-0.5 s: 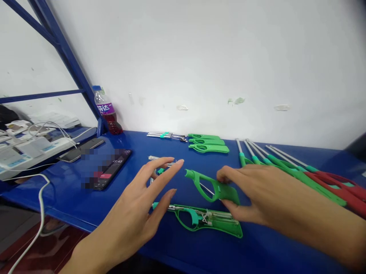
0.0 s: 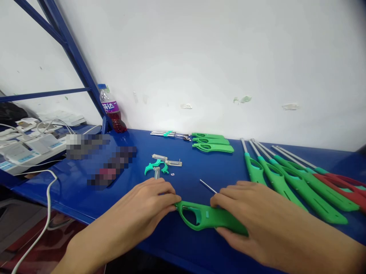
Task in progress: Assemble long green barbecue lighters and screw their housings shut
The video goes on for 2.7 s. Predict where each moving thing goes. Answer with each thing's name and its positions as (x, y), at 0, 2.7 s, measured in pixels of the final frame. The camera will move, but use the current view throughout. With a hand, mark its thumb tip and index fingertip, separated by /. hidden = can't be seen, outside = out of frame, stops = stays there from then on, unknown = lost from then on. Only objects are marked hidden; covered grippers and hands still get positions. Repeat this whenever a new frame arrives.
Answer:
long green barbecue lighter: (205, 220) (218, 239)
green lighter housing cover: (210, 217) (227, 238)
left hand: (177, 206)/(183, 208) (208, 240)/(215, 238)
right hand: (220, 224)/(221, 221) (234, 247)/(219, 229)

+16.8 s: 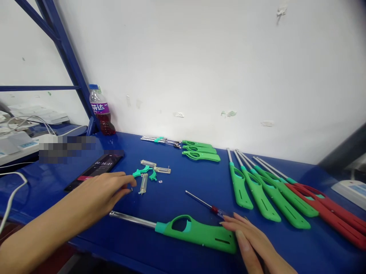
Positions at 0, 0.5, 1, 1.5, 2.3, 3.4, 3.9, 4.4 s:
small screwdriver with red and purple handle: (214, 209) (215, 205) (217, 201) (209, 205) (243, 202) (218, 197) (229, 210) (274, 230)
tiny screw: hidden hidden (130, 191) hidden hidden (184, 210) (199, 224) hidden
left hand: (130, 186)/(133, 190) (132, 186)/(128, 194) (128, 186)/(133, 186) (132, 187)/(128, 193) (160, 188)/(176, 192) (183, 209)/(191, 213) (194, 223)/(205, 208) (227, 239)/(246, 242)

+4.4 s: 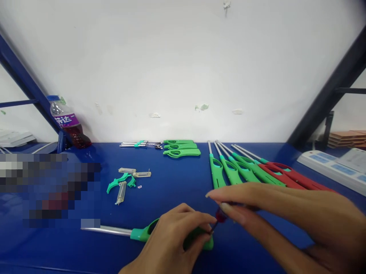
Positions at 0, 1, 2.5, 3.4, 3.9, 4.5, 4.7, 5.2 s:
long green barbecue lighter: (169, 234) (152, 231) stops
small screwdriver with red and purple handle: (220, 216) (186, 198) (180, 196) (180, 200) (179, 204) (181, 194) (182, 198) (180, 198)
left hand: (203, 231)/(219, 230) (174, 237)/(186, 221) (173, 233)/(186, 217) (173, 232)/(186, 214) (174, 233)/(188, 215) stops
right hand: (230, 205)/(209, 199) (174, 187)/(177, 185) (175, 184)/(175, 188) (177, 194)/(171, 201) (181, 187)/(194, 198) (186, 181)/(168, 170) (176, 191)/(174, 191) (171, 195)/(182, 203)

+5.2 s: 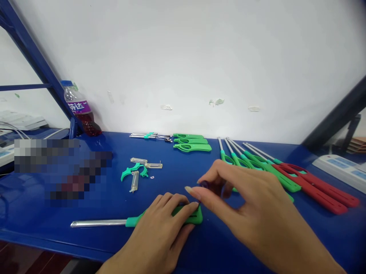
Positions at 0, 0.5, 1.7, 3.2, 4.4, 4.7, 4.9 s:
long green barbecue lighter: (163, 218) (163, 217) (163, 217) (221, 202) (218, 169) stops
small screwdriver with red and purple handle: (204, 190) (202, 198) (209, 196) (364, 207) (322, 197) (270, 194) hidden
green lighter housing shell: (193, 148) (193, 148) (193, 148) (193, 148) (184, 162) (193, 195) (199, 219)
left hand: (187, 222)/(200, 209) (187, 223)/(200, 210) (187, 223)/(201, 208) (222, 241)/(228, 242) (164, 169)/(166, 175) unknown
right hand: (194, 186)/(206, 195) (202, 183)/(192, 196) (198, 183)/(208, 192) outside/(334, 158) (306, 179)/(286, 171) (265, 194)/(253, 188) unknown

